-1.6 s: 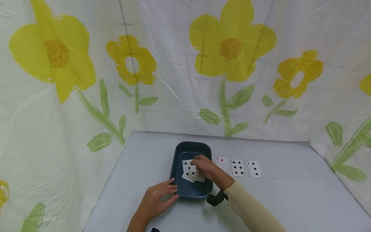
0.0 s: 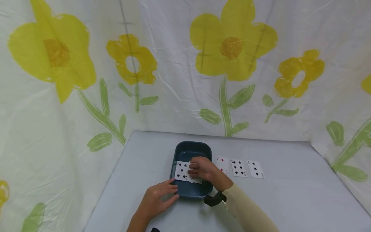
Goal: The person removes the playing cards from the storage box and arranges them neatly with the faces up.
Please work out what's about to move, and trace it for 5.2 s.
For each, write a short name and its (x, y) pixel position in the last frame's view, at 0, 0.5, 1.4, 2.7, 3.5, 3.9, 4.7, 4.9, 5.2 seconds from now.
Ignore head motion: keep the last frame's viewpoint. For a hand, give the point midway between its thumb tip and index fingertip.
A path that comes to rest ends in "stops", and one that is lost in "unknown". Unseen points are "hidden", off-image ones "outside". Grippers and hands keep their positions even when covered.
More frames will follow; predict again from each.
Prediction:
five of spades card: (181, 171) (182, 170) (182, 169) (187, 161) (228, 155) (242, 159) (270, 170) (273, 172) (273, 171)
right hand: (189, 162) (190, 162) (185, 165) (191, 159) (232, 154) (246, 158) (275, 168) (277, 170) (277, 169)

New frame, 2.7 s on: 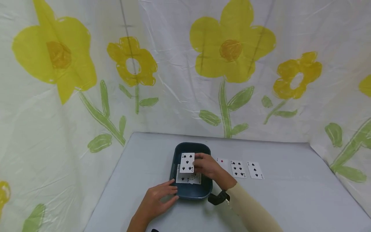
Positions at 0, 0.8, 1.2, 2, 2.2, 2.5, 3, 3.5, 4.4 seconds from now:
five of spades card: (187, 162) (228, 156) (242, 160) (269, 171) (273, 173) (273, 172) (273, 172) (272, 172) hidden
right hand: (190, 160) (231, 155) (246, 159) (274, 169) (277, 170) (277, 170) (279, 169) (280, 169) (253, 156)

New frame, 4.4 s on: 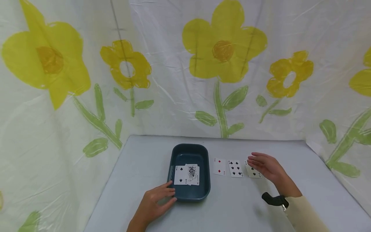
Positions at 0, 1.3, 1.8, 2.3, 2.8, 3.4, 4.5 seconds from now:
right hand: (250, 155) (193, 162) (189, 166) (186, 166) (186, 164) (185, 165) (181, 169)

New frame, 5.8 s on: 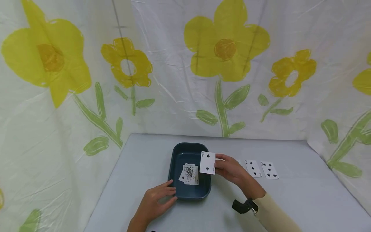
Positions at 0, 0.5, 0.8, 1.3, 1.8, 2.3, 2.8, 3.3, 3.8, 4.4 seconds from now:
two of spades card: (208, 163) (223, 168) (223, 177) (220, 185) stops
right hand: (211, 160) (227, 166) (228, 174) (223, 182) (225, 181) (228, 182) (229, 178) (221, 162) (205, 161) (192, 163)

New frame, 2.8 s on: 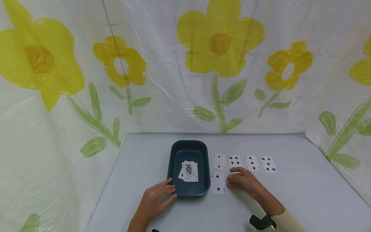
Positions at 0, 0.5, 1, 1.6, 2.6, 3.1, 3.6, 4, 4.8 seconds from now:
joker card: (188, 169) (188, 169) (188, 169) (188, 169) (187, 170) (183, 174) (179, 175) (177, 175) (181, 175)
right hand: (228, 174) (220, 159) (204, 159) (191, 160) (187, 160) (185, 161) (183, 163) stops

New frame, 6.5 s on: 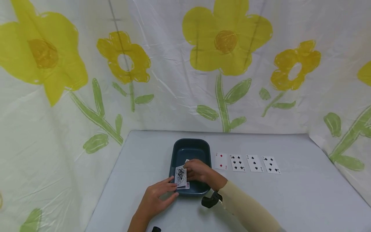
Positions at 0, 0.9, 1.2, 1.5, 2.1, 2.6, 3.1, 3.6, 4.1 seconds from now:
joker card: (181, 176) (180, 175) (182, 173) (186, 169) (206, 164) (225, 171) (239, 178) (244, 182) (244, 182)
right hand: (182, 166) (181, 169) (182, 167) (186, 162) (205, 156) (224, 163) (236, 169) (240, 172) (242, 173)

